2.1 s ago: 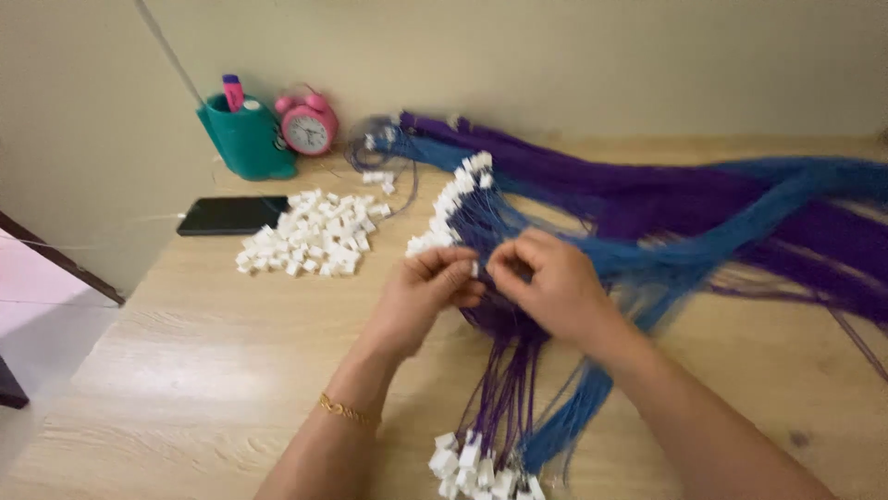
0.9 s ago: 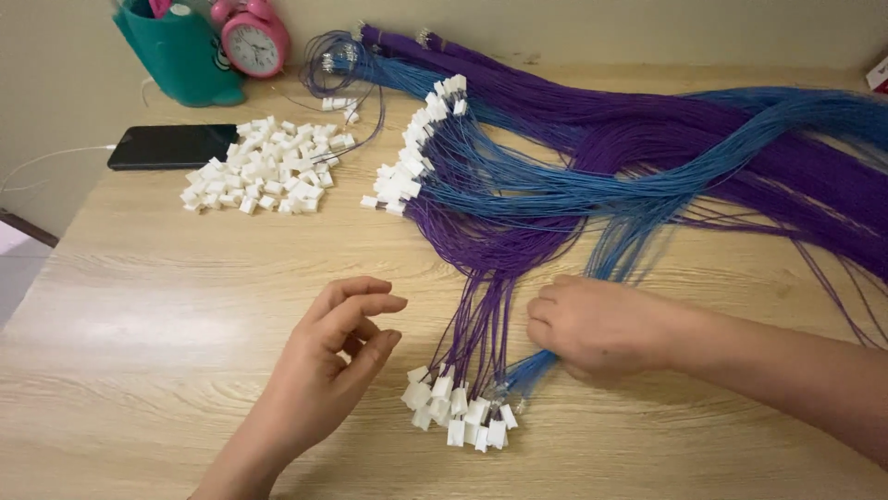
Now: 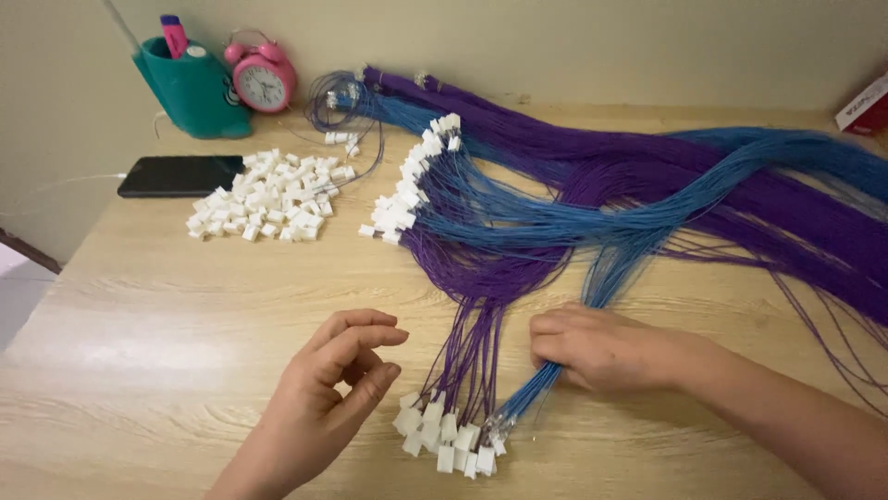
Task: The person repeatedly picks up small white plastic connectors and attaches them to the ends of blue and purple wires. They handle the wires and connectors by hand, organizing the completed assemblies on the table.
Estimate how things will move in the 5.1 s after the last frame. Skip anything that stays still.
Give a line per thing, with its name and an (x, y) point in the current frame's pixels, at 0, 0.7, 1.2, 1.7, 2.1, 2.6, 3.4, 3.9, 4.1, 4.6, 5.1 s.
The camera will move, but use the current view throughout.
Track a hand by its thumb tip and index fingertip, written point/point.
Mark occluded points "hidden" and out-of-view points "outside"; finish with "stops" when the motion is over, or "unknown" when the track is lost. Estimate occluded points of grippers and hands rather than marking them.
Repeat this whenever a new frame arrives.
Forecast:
bunch of blue wires with metal tips: (599, 289) (614, 232) (594, 225) (574, 227) (570, 224) (535, 245) (500, 208) (505, 224) (513, 225) (506, 224) (520, 221)
bunch of purple wires with white connectors: (461, 392) (461, 392) (461, 392) (461, 392) (461, 392) (434, 334) (383, 298) stops
white connector on wire: hidden hidden hidden hidden hidden hidden (335, 255) (340, 259) (329, 262) (328, 235) (373, 199)
left hand: (391, 369)/(405, 345) (488, 188)/(493, 160) (432, 212)/(434, 206) (439, 218)/(439, 223) (441, 285)/(426, 251) (445, 402)/(446, 371) (323, 262)/(333, 243) (332, 264)/(337, 254) (335, 279)/(338, 253) (338, 245)/(344, 226) (366, 200)/(371, 188)
right hand: (554, 369)/(562, 368) (466, 218)/(476, 237) (458, 205)/(479, 232) (450, 217)/(461, 238) (468, 230)/(468, 228) (421, 259)/(425, 257) (405, 211)/(411, 219) (395, 214)/(401, 225) (399, 213)/(406, 220) (397, 207)/(407, 218) (414, 193)/(418, 204)

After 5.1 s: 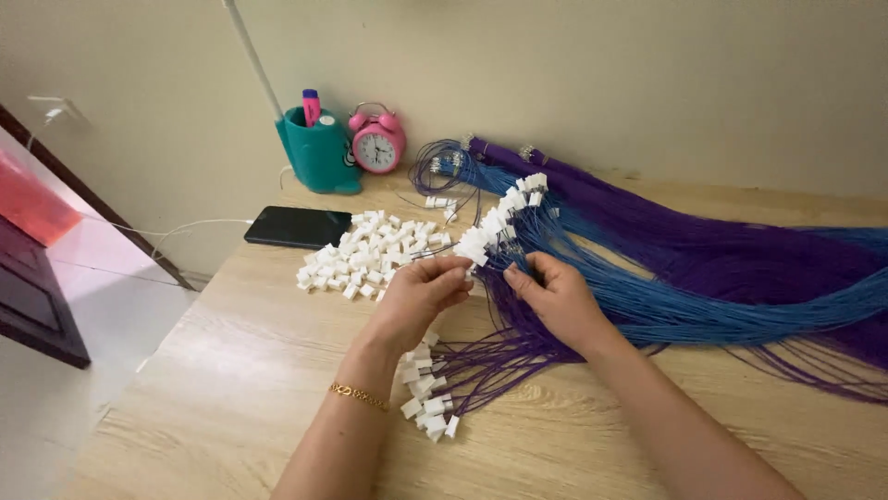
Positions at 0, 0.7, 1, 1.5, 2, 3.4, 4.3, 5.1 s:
white connector on wire: (469, 274) (475, 281) (473, 280) (475, 281) (477, 284) (485, 287) (486, 272) (481, 269)
left hand: (463, 275)/(468, 261) (477, 293)/(474, 260) (475, 290)/(470, 258) (478, 291)/(473, 259) (481, 294)/(474, 262) (488, 288)/(489, 271) (486, 267)/(488, 262) (482, 263)/(487, 274)
right hand: (511, 272)/(512, 281) (506, 285)/(510, 290) (508, 283)/(508, 289) (508, 286)/(512, 293) (507, 290)/(512, 294) (504, 283)/(507, 289) (502, 281)/(510, 300) (504, 278)/(506, 278)

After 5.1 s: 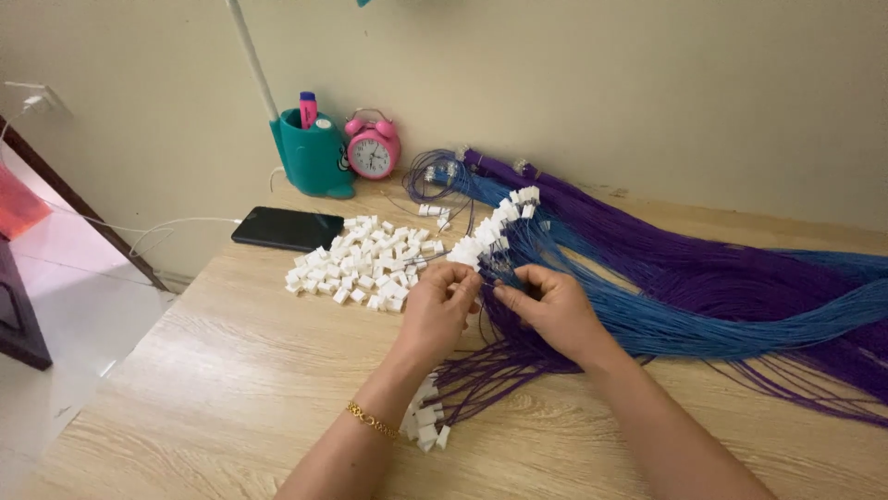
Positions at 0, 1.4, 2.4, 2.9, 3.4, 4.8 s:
white connector on wire: (476, 279) (458, 292) (471, 296) (477, 296) (483, 291) (477, 282)
left hand: (477, 274)/(481, 285) (453, 289)/(461, 284) (468, 281)/(475, 288) (479, 284)/(482, 289) (486, 289)/(486, 277) (478, 284)/(485, 286)

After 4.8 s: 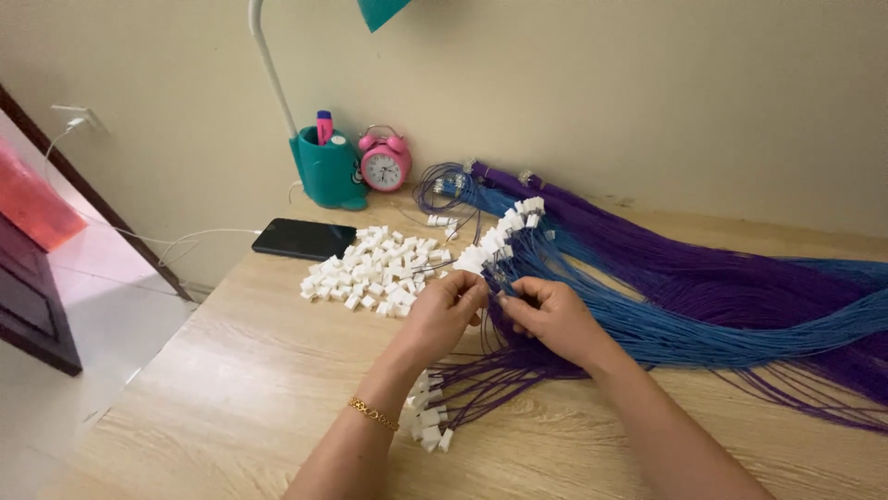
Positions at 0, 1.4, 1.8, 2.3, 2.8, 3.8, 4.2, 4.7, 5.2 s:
white connector on wire: hidden (413, 351) (417, 358) (442, 307) (471, 290) (480, 296) stops
left hand: (482, 291)/(488, 293) (404, 360)/(411, 346) (411, 365)/(420, 353) (438, 310)/(444, 306) (463, 285)/(473, 280) (472, 292)/(479, 284) (475, 294)/(481, 286) stops

